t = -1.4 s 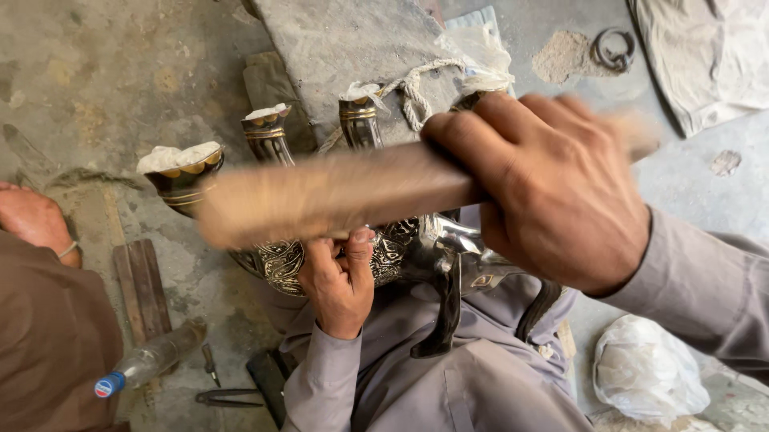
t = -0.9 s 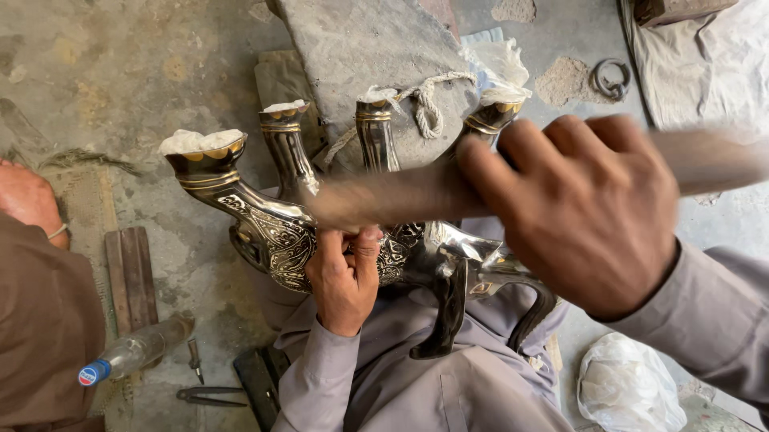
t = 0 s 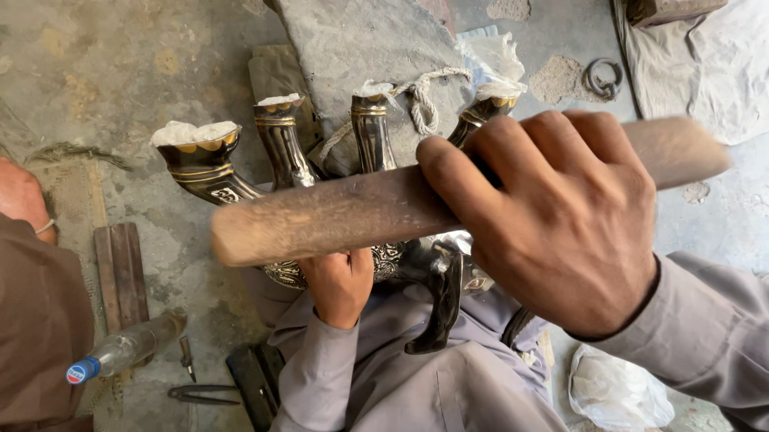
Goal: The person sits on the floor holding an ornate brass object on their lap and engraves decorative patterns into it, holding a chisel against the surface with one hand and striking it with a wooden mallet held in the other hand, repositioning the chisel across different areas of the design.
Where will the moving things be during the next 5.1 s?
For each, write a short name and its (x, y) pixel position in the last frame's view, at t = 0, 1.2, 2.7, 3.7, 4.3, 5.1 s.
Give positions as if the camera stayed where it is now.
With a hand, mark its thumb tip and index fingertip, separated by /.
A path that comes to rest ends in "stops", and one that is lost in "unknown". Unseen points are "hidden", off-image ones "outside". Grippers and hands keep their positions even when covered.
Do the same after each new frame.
wooden mallet stick: (469, 192) (469, 152) (480, 186) (542, 192) (446, 202) (548, 163)
small engraving chisel: (324, 224) hidden hidden (328, 244) (348, 244) (372, 244)
left hand: (358, 221)/(352, 220) (379, 231)/(365, 229) (381, 234)/(366, 217) (363, 237)/(350, 236) (364, 242)/(355, 232) (396, 238)/(379, 235)
right hand: (472, 180)/(444, 153) (514, 179)/(492, 129) (504, 171)/(488, 149) (551, 189)/(530, 164) (523, 181)/(503, 149) (559, 153)/(543, 144)

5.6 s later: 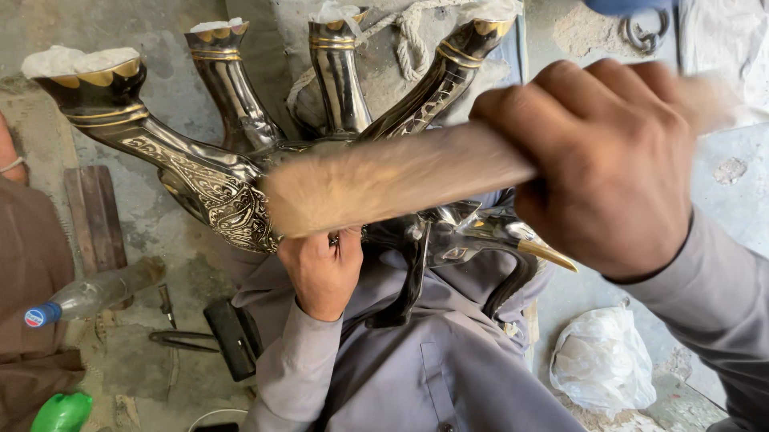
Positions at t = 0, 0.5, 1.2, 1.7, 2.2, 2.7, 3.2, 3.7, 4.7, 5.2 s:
wooden mallet stick: (481, 156) (503, 109) (514, 164) (556, 131) (496, 141) (457, 139) (532, 151) (483, 168) (552, 156) (485, 188)
small engraving chisel: (354, 201) (366, 193) (354, 204) (346, 212) (347, 209) (347, 205) hidden hidden (322, 216) hidden
left hand: (362, 203)/(349, 196) (372, 201)/(370, 185) (375, 206)/(406, 190) (370, 207)/(350, 201) (366, 203)/(351, 196) (371, 204)/(352, 197) (361, 204)/(348, 190) (366, 204)/(356, 194) (349, 213)/(332, 210) (338, 230)/(338, 215)
right hand: (505, 140)/(500, 118) (535, 155)/(514, 111) (523, 160)/(534, 126) (548, 119)/(540, 105) (490, 137)/(493, 110) (495, 157)/(494, 109) (521, 152)/(495, 117) (506, 160)/(501, 133) (558, 148)/(545, 126) (498, 191)/(500, 147)

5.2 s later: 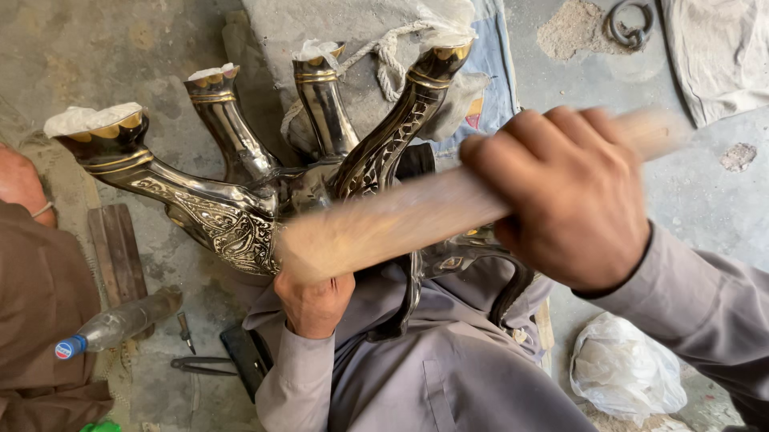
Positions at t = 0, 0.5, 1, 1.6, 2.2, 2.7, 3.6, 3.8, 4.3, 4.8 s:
wooden mallet stick: (469, 196) (467, 207) (468, 210) (427, 224) (556, 134) (452, 214) (525, 162) (487, 188) (491, 186) (439, 229)
left hand: (341, 247)/(339, 232) (341, 246)/(331, 228) (340, 246)/(330, 226) (337, 236)/(326, 224) (347, 247)/(319, 252) (357, 249)/(336, 248) (367, 253)/(358, 236) stops
right hand: (483, 198)/(478, 156) (470, 191)/(478, 154) (466, 200)/(479, 161) (472, 202)/(465, 163) (481, 129)/(477, 108) (411, 224)/(389, 205) (425, 211)/(418, 191) (412, 204)/(413, 184) (434, 201)/(411, 177) (433, 205)/(408, 182)

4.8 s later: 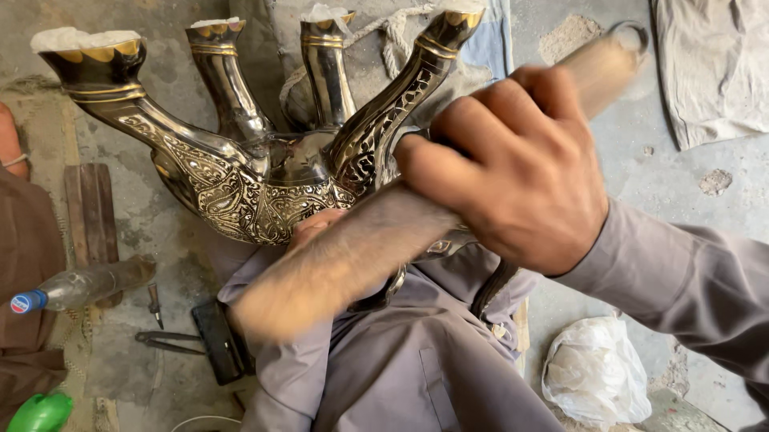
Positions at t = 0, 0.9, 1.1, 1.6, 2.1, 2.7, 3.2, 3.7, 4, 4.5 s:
wooden mallet stick: (433, 198) (464, 166) (463, 188) (535, 149) (563, 133) (660, 128) (431, 49) (399, 79) (423, 132) (429, 152)
small engraving chisel: hidden hidden hidden hidden (238, 217) (320, 146) (335, 143) (332, 144) (333, 149) (333, 168)
left hand: (351, 237)/(345, 220) (351, 228)/(331, 222) (349, 232)/(333, 218) (343, 237)/(332, 214) (258, 212)/(234, 204) (342, 168)/(325, 132) (353, 169)/(335, 133) (347, 168)/(330, 133) (352, 167)/(330, 140) (349, 180)/(330, 152)
right hand: (429, 175)/(407, 146) (449, 153)/(455, 138) (427, 182)/(420, 153) (432, 173)/(425, 149) (570, 157)/(612, 135) (549, 227)/(589, 194) (451, 163)/(483, 72) (480, 150)/(478, 85) (487, 159)/(475, 107) (486, 171)/(470, 114)

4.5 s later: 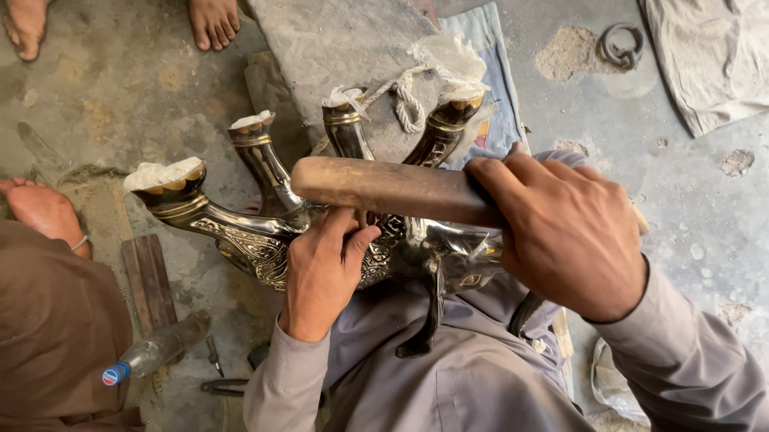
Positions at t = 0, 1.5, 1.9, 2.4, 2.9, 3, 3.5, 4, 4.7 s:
wooden mallet stick: (451, 196) (393, 204) (401, 208) (436, 126) (434, 166) (443, 182) (417, 161) (411, 165) (452, 187)
small engraving chisel: (363, 218) hidden hidden (359, 200) (372, 197) (361, 204) (347, 208) (351, 214) (363, 220)
left hand: (379, 226)/(358, 204) (362, 246)/(345, 240) (344, 243)/(328, 237) (380, 214)/(361, 186) (383, 218)/(369, 185) (380, 214)/(358, 190) (369, 221)/(344, 202) (372, 224)/(349, 210) (379, 229)/(357, 210)
right hand: (507, 206)/(483, 158) (486, 223)/(468, 172) (476, 229)/(476, 180) (468, 195)/(493, 148) (487, 197)/(495, 174) (484, 203)/(490, 170) (472, 198)/(481, 168) (468, 200)/(470, 174) (481, 203)/(477, 162)

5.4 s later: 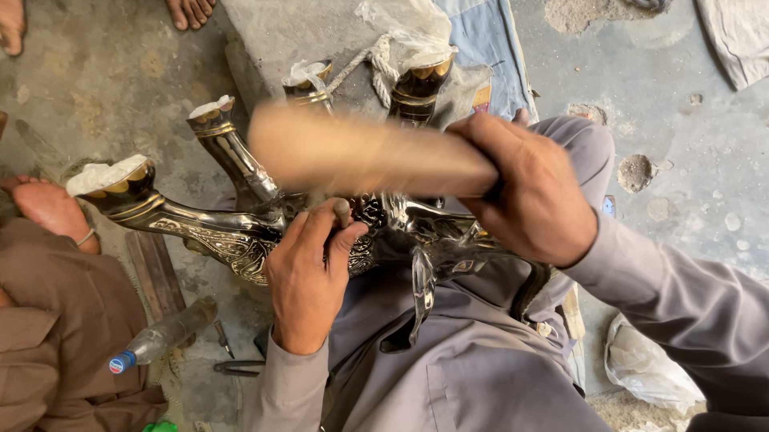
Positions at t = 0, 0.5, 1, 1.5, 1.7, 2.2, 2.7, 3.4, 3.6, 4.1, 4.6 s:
wooden mallet stick: (402, 158) (399, 165) (432, 182) (400, 192) (401, 200) (406, 203) (406, 232) (473, 204) (483, 203) (400, 269) (398, 269)
left hand: (360, 225)/(341, 207) (363, 227)/(348, 212) (361, 229)/(348, 217) (356, 237)/(340, 227) (355, 235)/(338, 230) (353, 242)/(342, 231) (343, 267)/(327, 244) (346, 273)/(328, 257) (348, 272)/(330, 256) (352, 273)/(335, 259) (366, 272)/(350, 259)
right hand: (463, 188)/(452, 139) (475, 183)/(456, 148) (481, 192)/(453, 143) (465, 197)/(447, 154) (468, 199)/(443, 157) (468, 188)/(447, 162) (471, 211)/(448, 172) (456, 203)/(442, 175) (447, 206)/(434, 178) (437, 219)/(416, 191) (354, 248)/(378, 225)

